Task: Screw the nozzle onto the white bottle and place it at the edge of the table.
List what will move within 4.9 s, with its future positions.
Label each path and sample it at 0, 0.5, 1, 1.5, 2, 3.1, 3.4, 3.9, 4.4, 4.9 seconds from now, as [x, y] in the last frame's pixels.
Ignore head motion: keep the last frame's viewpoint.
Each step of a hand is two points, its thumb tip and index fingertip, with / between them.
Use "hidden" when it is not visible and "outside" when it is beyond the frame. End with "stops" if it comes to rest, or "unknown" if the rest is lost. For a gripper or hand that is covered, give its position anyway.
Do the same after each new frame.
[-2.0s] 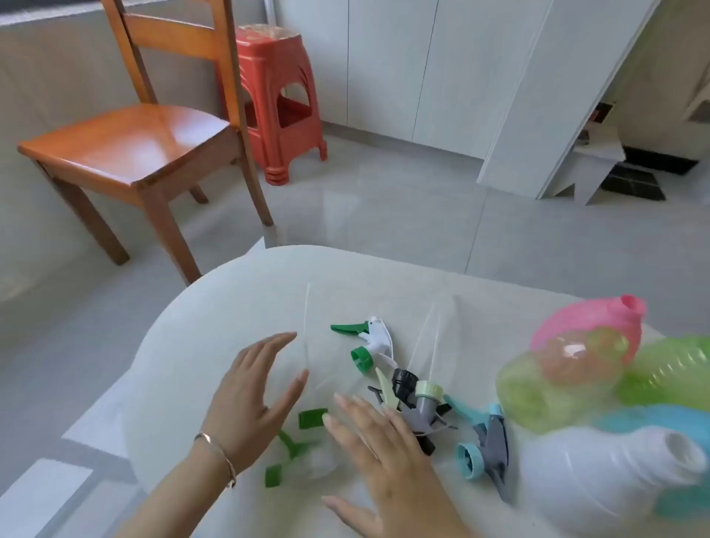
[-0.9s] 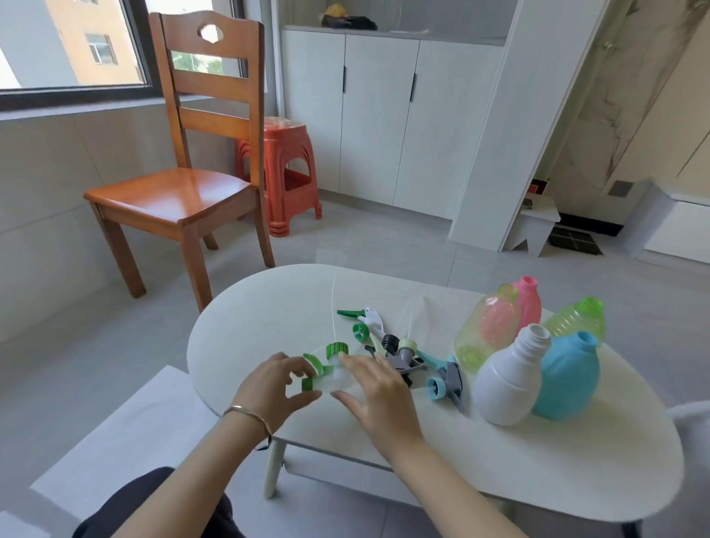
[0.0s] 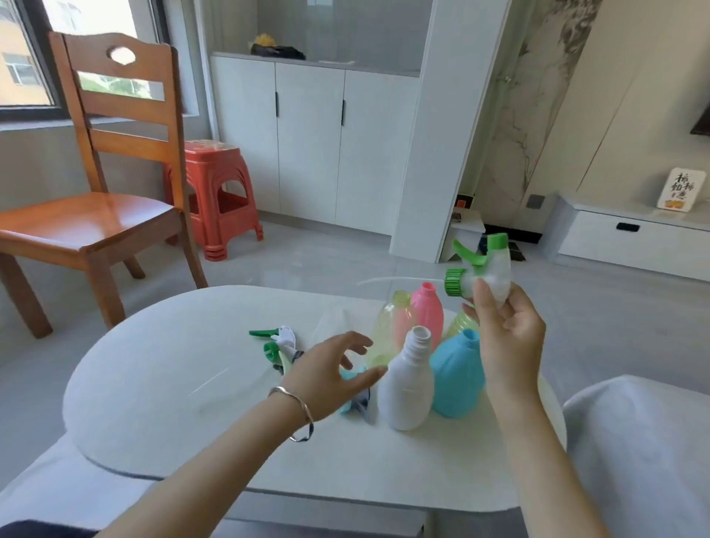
translucent spray nozzle with green trigger and collar: [488, 273] [518, 286] [477, 281] [430, 276] [380, 291] [371, 300] stops
white bottle: [407, 384] [412, 379] [311, 331] [234, 311] [273, 335] [268, 331] [271, 334] [271, 320] [268, 333] [274, 327]
left hand: [385, 368]/[374, 343] [426, 415]/[403, 359] [330, 370]/[309, 312] [243, 348]/[227, 298] [265, 372]/[264, 312] [245, 303]/[257, 314] [234, 303]/[265, 319] [244, 322]/[256, 298] [229, 303]/[264, 314] [244, 318]/[259, 304]
right hand: [478, 278]/[475, 280] [516, 288]/[506, 293] [477, 280]/[453, 279] [428, 277]/[417, 277] [364, 298]/[364, 292] [340, 321]/[341, 303] [343, 319]/[344, 314] [349, 317]/[347, 311] [343, 318]/[340, 315] [349, 313]/[347, 312]

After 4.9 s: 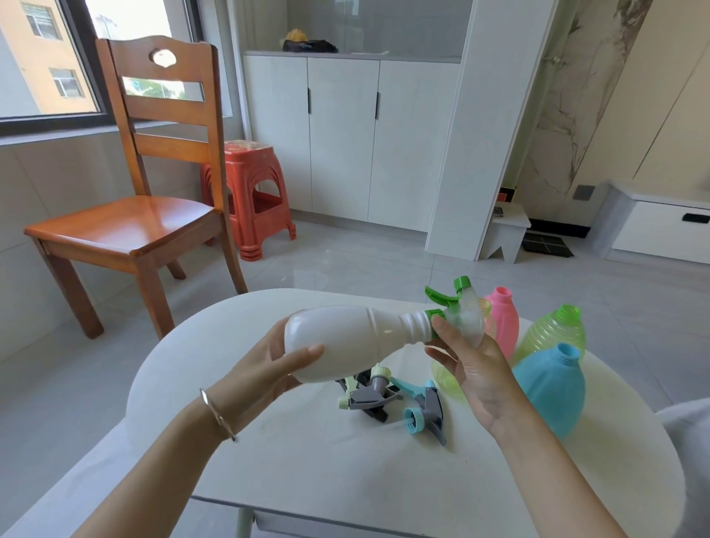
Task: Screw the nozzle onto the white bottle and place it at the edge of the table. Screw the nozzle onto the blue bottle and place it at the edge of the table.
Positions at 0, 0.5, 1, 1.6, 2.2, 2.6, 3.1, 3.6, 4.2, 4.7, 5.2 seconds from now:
translucent spray nozzle with green trigger and collar: [459, 312] [450, 313] [449, 302] [442, 300] [414, 261] [311, 214] [233, 211] [208, 231] [209, 231] [194, 229] [194, 229]
white bottle: [348, 342] [340, 340] [347, 357] [352, 365] [337, 349] [269, 304] [214, 285] [205, 297] stops
left hand: [320, 334]/[328, 315] [311, 339]/[318, 312] [325, 368]/[337, 339] [353, 392]/[351, 335] [337, 366]/[332, 318] [254, 303]/[263, 283] [172, 313]/[181, 308] [190, 343]/[174, 331] [190, 343]/[175, 333] [275, 322]/[271, 311] [435, 363]/[422, 332]
right hand: [433, 327]/[430, 326] [426, 325]/[420, 317] [430, 312]/[421, 315] [424, 311]/[414, 310] [397, 325]/[379, 321] [273, 300]/[281, 294] [201, 289]/[228, 271] [189, 308]/[224, 279] [196, 315]/[234, 289] [298, 304]/[302, 284] [504, 356]/[534, 308]

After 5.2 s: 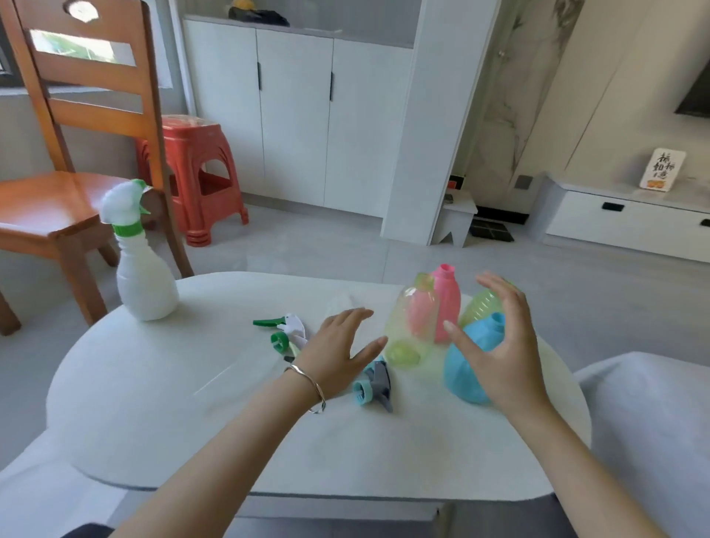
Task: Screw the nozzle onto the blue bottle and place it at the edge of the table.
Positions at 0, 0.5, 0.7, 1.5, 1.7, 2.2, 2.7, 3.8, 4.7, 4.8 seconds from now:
blue bottle: [473, 361] [480, 359] [479, 347] [286, 320] [269, 327] [249, 336] [245, 332] [236, 333] [291, 361] [297, 358]
gray spray nozzle with blue trigger and collar: [376, 384] [376, 384] [376, 384] [376, 384] [376, 386] [375, 394] [376, 396] [409, 323] [393, 334] [396, 331]
left hand: [382, 336]/[372, 308] [399, 359]/[388, 321] [409, 373]/[385, 318] [288, 341]/[275, 304] [269, 349]/[259, 309] [248, 356]/[239, 315] [243, 353]/[235, 311] [234, 349]/[226, 320] [278, 372]/[283, 331] [283, 363]/[288, 329]
right hand: [444, 325]/[471, 279] [455, 356]/[493, 325] [465, 333]/[495, 317] [369, 387]/[370, 356] [367, 408]/[365, 375] [364, 428]/[358, 379] [358, 427]/[365, 398] [406, 325]/[391, 325] [383, 337]/[374, 336] [385, 335]/[378, 328]

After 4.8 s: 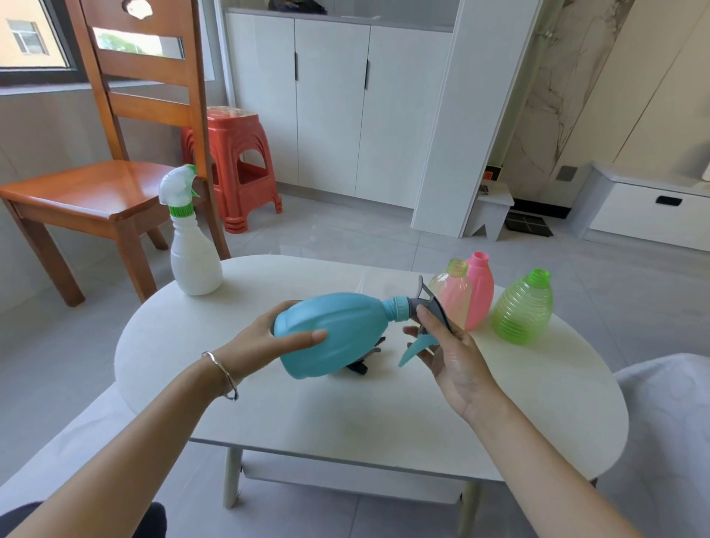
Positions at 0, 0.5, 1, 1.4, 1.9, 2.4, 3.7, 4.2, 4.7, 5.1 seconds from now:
blue bottle: [332, 333] [351, 326] [364, 311] [365, 308] [361, 320] [356, 318] [355, 343] [349, 339] [286, 272] [235, 259]
gray spray nozzle with blue trigger and collar: [427, 314] [447, 300] [461, 297] [458, 298] [451, 300] [449, 299] [439, 281] [429, 272] [327, 200] [254, 187]
left hand: [320, 335]/[324, 307] [328, 298]/[348, 309] [350, 300]/[342, 268] [342, 302]/[352, 292] [331, 293]/[339, 279] [336, 306]/[347, 293] [335, 341]/[358, 336] [338, 348]/[352, 312] [299, 296]/[271, 253] [249, 295]/[211, 239]
right hand: [417, 315]/[410, 309] [428, 305]/[429, 290] [426, 301]/[429, 282] [424, 299]/[426, 285] [417, 299]/[421, 285] [415, 299]/[417, 286] [410, 292]/[399, 275] [399, 290]/[383, 276] [293, 263]/[303, 258] [213, 261]/[245, 241]

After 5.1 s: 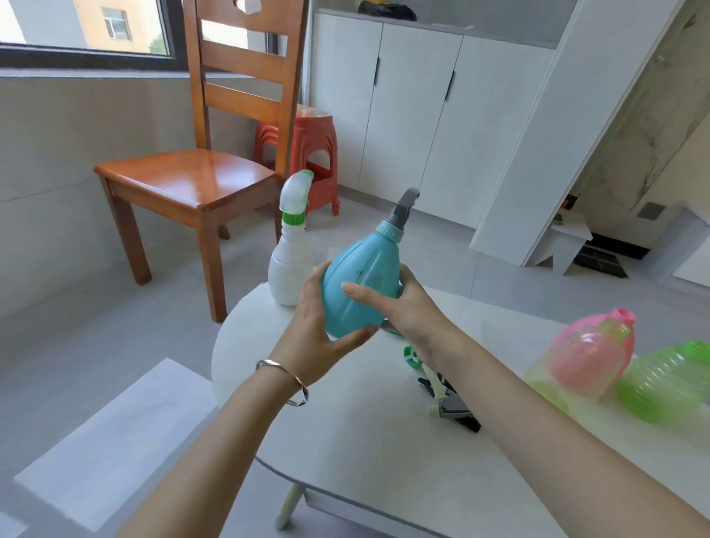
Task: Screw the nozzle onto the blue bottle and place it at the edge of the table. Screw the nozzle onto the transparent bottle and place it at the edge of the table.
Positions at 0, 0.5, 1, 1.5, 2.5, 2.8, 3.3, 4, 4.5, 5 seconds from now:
blue bottle: [362, 284] [339, 283] stops
gray spray nozzle with blue trigger and collar: [403, 210] [362, 219] [355, 220] stops
transparent yellowish bottle: [577, 366] [577, 366] [577, 366] [577, 366] [577, 366] [576, 365] [517, 357] [399, 321] stops
gray spray nozzle with pale green trigger and collar: [455, 407] [455, 407] [455, 407] [455, 407] [455, 407] [455, 407] [455, 407] [455, 407] [458, 393] [591, 337]
left hand: [376, 328]/[337, 257] [294, 317]/[265, 276] [290, 310]/[263, 273] [295, 298]/[284, 276] [497, 373]/[493, 347] [508, 379]/[499, 346] [545, 409]/[522, 330] [421, 369]/[396, 300] [421, 360]/[392, 294] [424, 360]/[405, 297]
right hand: [346, 286]/[368, 263] [326, 291]/[352, 257] [326, 294]/[351, 257] [336, 288]/[369, 245] [578, 362]/[627, 321] [579, 351]/[628, 326] [570, 357]/[582, 318] [451, 414]/[451, 372] [452, 400]/[454, 380] [600, 334]/[586, 320]

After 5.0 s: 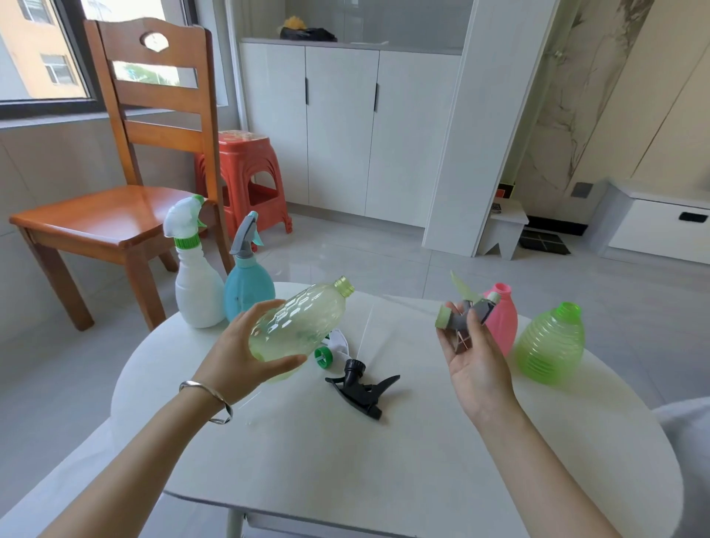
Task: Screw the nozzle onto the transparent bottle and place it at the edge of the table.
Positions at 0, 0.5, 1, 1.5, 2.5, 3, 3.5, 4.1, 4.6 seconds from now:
transparent yellowish bottle: [297, 323] [285, 323] [306, 337] [345, 344] [350, 344] [351, 349] [346, 347] [347, 347] [340, 346]
gray spray nozzle with pale green trigger and collar: [468, 314] [500, 321] [474, 321] [458, 322] [456, 318] [454, 320] [448, 321] [449, 329] [446, 333]
left hand: [305, 359]/[288, 302] [290, 358]/[270, 303] [306, 373]/[297, 309] [340, 367]/[319, 296] [327, 322]/[328, 319] [335, 331]/[337, 338] [318, 315]/[320, 317] [324, 331]/[326, 327] [319, 336]/[317, 306]
right hand: [468, 310]/[458, 299] [490, 319]/[490, 300] [464, 322]/[459, 307] [431, 334]/[426, 328] [429, 337]/[425, 320] [439, 335]/[431, 327] [427, 337]/[423, 332] [425, 337]/[417, 337] [420, 336]/[413, 337]

